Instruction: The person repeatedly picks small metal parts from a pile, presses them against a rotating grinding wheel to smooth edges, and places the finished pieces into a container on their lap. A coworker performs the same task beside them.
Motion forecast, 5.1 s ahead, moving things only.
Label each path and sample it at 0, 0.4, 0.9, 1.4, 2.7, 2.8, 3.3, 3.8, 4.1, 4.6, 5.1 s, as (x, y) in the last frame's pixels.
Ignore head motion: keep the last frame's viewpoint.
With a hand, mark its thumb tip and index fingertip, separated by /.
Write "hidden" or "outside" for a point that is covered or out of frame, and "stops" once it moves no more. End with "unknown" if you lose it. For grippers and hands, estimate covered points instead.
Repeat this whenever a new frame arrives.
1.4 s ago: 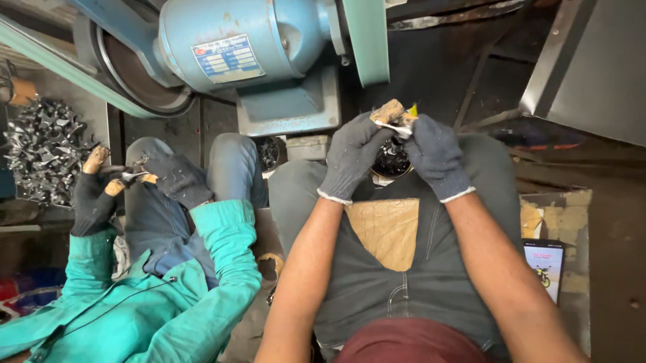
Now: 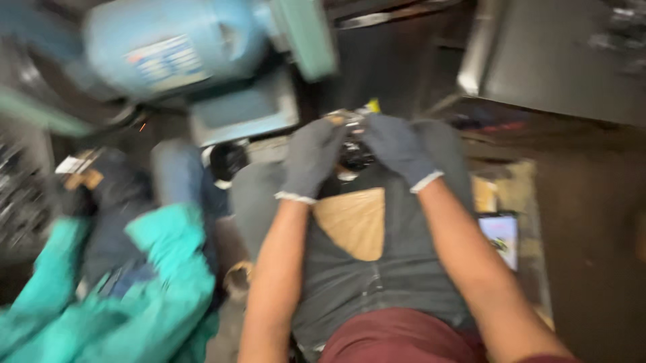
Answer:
small forked metal part: hidden hidden hidden (563, 71) (370, 142) (367, 140) (370, 133) (369, 132) (340, 103) (345, 95) (349, 122)
handful of forked metal parts: hidden hidden outside (558, 57) (548, 59) stops
left hand: (346, 128)/(340, 126) (349, 146)/(338, 139) (369, 158)/(360, 149) (396, 158)/(389, 146) (360, 135)/(367, 128) (358, 137)/(365, 123) (359, 135)/(358, 112) (361, 137)/(362, 126) (337, 108)/(333, 111) (340, 102)/(336, 114) (340, 120)/(331, 126)
right hand: (362, 131)/(362, 120) (447, 101)/(447, 90) (645, 69)/outside (545, 72)/(567, 54) (378, 147)/(376, 116) (377, 151)/(379, 115) (378, 148)/(383, 139) (377, 144)/(380, 137) (354, 107)/(353, 105) (355, 99)/(353, 99) (452, 76)/(475, 61)

